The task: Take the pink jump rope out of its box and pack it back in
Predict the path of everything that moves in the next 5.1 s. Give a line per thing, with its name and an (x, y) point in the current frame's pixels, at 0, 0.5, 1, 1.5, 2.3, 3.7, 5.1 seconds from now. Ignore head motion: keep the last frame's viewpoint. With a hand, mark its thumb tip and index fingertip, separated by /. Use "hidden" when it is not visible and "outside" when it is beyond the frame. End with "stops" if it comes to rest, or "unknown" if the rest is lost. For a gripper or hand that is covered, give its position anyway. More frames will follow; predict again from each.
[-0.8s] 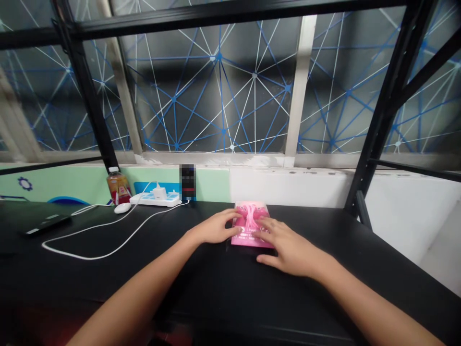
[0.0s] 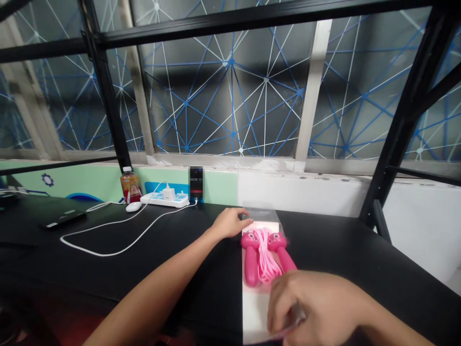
pink jump rope: (264, 256) (267, 262) (265, 262) (263, 258) (265, 245) (265, 224) (263, 221)
pink and white cardboard insert tray: (264, 279) (274, 287) (273, 287) (272, 284) (273, 266) (268, 235) (266, 233)
clear plastic box: (261, 222) (261, 221) (261, 221) (258, 221) (266, 221) (268, 231) (267, 233)
left hand: (252, 221)/(248, 217) (256, 245)/(252, 238) (254, 231)/(251, 233) (243, 224)/(244, 221) (251, 234)/(256, 228) (251, 236)/(261, 230) (255, 243)/(258, 231)
right hand: outside (278, 252)/(278, 240) (268, 261)/(262, 243) (265, 290)/(248, 268) (265, 263)/(257, 243) (284, 252)/(271, 242) (286, 246)/(278, 240)

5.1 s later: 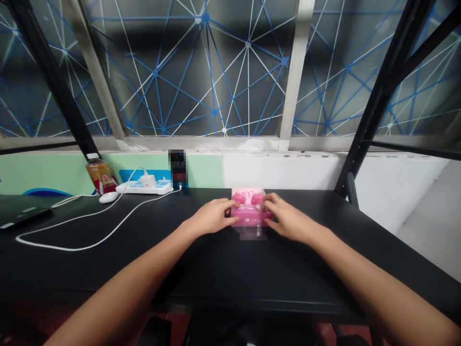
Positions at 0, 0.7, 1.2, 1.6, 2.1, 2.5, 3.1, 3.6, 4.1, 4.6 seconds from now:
pink jump rope: (248, 200) (249, 201) (248, 200) (248, 203) (249, 202) (249, 203) (249, 206) (253, 234) (251, 234) (249, 232)
pink and white cardboard insert tray: (249, 210) (249, 211) (248, 211) (248, 214) (250, 212) (250, 213) (249, 221) (254, 254) stops
clear plastic box: (249, 209) (249, 210) (248, 210) (248, 213) (250, 211) (250, 212) (251, 206) (249, 201) (245, 198) (245, 198)
left hand: (238, 219)/(241, 209) (237, 220)/(244, 209) (242, 222)/(245, 207) (236, 222)/(245, 210) (233, 222)/(246, 211) (240, 211)/(246, 209) (240, 208)/(241, 203) (238, 200)/(237, 194) (240, 227)/(237, 217) (236, 222)/(235, 217)
right hand: (268, 220)/(261, 215) (267, 222)/(263, 220) (265, 218)/(256, 209) (265, 221)/(255, 213) (274, 221)/(256, 212) (267, 217)/(257, 213) (259, 250)/(244, 252) (284, 306)/(254, 287) (260, 225)/(259, 215) (260, 217)/(262, 216)

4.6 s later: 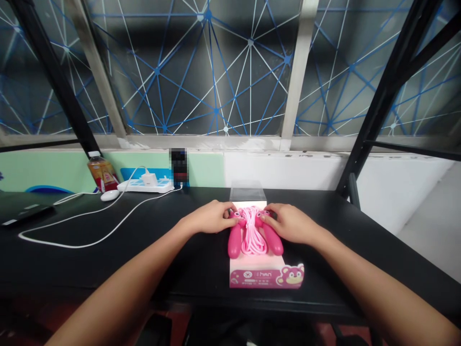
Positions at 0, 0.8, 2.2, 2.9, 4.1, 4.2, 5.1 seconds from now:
pink jump rope: (252, 232) (250, 229) (253, 227) (252, 218) (251, 201) (252, 206) (250, 198)
pink and white cardboard insert tray: (257, 253) (255, 250) (259, 243) (256, 234) (253, 212) (254, 219) (252, 209)
clear plastic box: (248, 197) (248, 197) (252, 204) stops
left hand: (239, 222)/(237, 217) (240, 214)/(238, 208) (237, 213)/(244, 207) (234, 213)/(244, 210) (236, 214)/(244, 210) (236, 209)/(243, 211) (233, 222)/(242, 209)
right hand: (263, 217)/(265, 216) (251, 251)/(235, 234) (250, 259)/(242, 227) (242, 238)/(250, 217) (265, 224)/(258, 212) (264, 230)/(257, 207) (276, 222)/(265, 208)

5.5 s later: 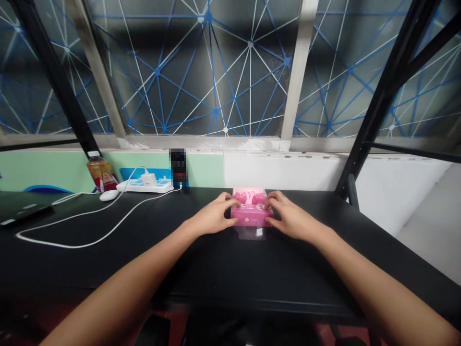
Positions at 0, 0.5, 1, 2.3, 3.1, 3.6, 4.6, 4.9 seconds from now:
pink jump rope: (249, 199) (248, 198) (250, 199) (249, 208) (249, 226) stops
pink and white cardboard insert tray: (251, 210) (249, 209) (251, 209) (251, 220) (251, 245) stops
clear plastic box: (251, 209) (249, 208) (251, 208) (250, 209) (249, 202) (248, 198) stops
left hand: (236, 221)/(243, 207) (236, 219)/(243, 209) (240, 218)/(248, 206) (239, 212)/(245, 211) (240, 204)/(235, 199) (240, 205)/(238, 194) (238, 218)/(236, 213) (238, 219)/(236, 213)
right hand: (269, 218)/(265, 211) (265, 237)/(259, 223) (267, 218)/(258, 209) (267, 240)/(255, 206) (272, 292)/(253, 287) (267, 222)/(259, 225) (260, 221)/(261, 213) (261, 216)/(262, 213)

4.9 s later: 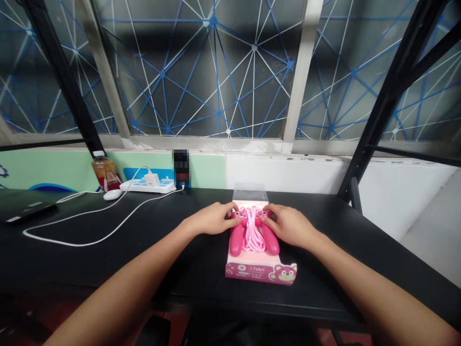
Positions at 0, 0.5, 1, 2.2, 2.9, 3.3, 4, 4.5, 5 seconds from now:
pink jump rope: (252, 230) (250, 228) (248, 236) (252, 208) (251, 203) stops
pink and white cardboard insert tray: (256, 248) (254, 245) (254, 255) (253, 226) (252, 212) stops
clear plastic box: (251, 198) (251, 198) (247, 200) (255, 208) stops
left hand: (242, 220)/(239, 214) (242, 218)/(239, 212) (231, 207)/(238, 195) (236, 216)/(244, 214) (243, 227)/(246, 210) (241, 218)/(243, 209) (237, 219)/(243, 209) (239, 221)/(246, 208) (241, 222)/(246, 209)
right hand: (264, 218)/(264, 214) (249, 253)/(236, 233) (254, 260)/(238, 245) (247, 271)/(239, 244) (267, 218)/(263, 203) (268, 218)/(267, 212) (269, 219)/(265, 212) (266, 243)/(259, 229) (271, 245)/(265, 231)

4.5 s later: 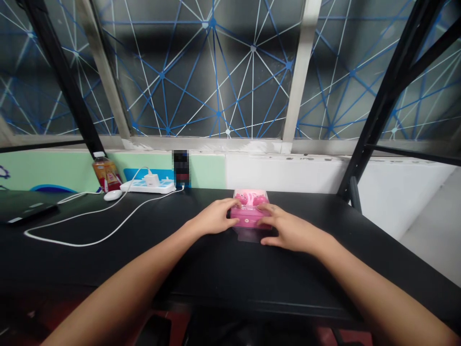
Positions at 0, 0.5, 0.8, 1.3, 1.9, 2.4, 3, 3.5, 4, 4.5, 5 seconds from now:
pink jump rope: (250, 201) (250, 201) (251, 201) (252, 201) (252, 201) (251, 210) (256, 224) (256, 232) stops
pink and white cardboard insert tray: (251, 211) (251, 212) (251, 211) (253, 211) (253, 213) (253, 223) (256, 243) (260, 250) stops
clear plastic box: (251, 210) (251, 211) (252, 210) (253, 210) (254, 212) (253, 210) (255, 205) (253, 198) stops
left hand: (237, 221)/(244, 208) (240, 222)/(244, 208) (240, 221)/(245, 208) (244, 219)/(249, 211) (236, 220)/(249, 211) (243, 213)/(247, 212) (247, 206)/(243, 204) (242, 200)/(241, 194) (248, 221)/(243, 218) (246, 220)/(243, 215) (241, 208)/(243, 200)
right hand: (264, 242)/(257, 228) (269, 244)/(263, 230) (268, 241)/(262, 226) (268, 219)/(260, 213) (273, 222)/(258, 214) (266, 244)/(256, 213) (269, 286)/(259, 286) (277, 250)/(265, 252) (265, 224)/(267, 217) (266, 218)/(271, 217) (258, 254)/(240, 236)

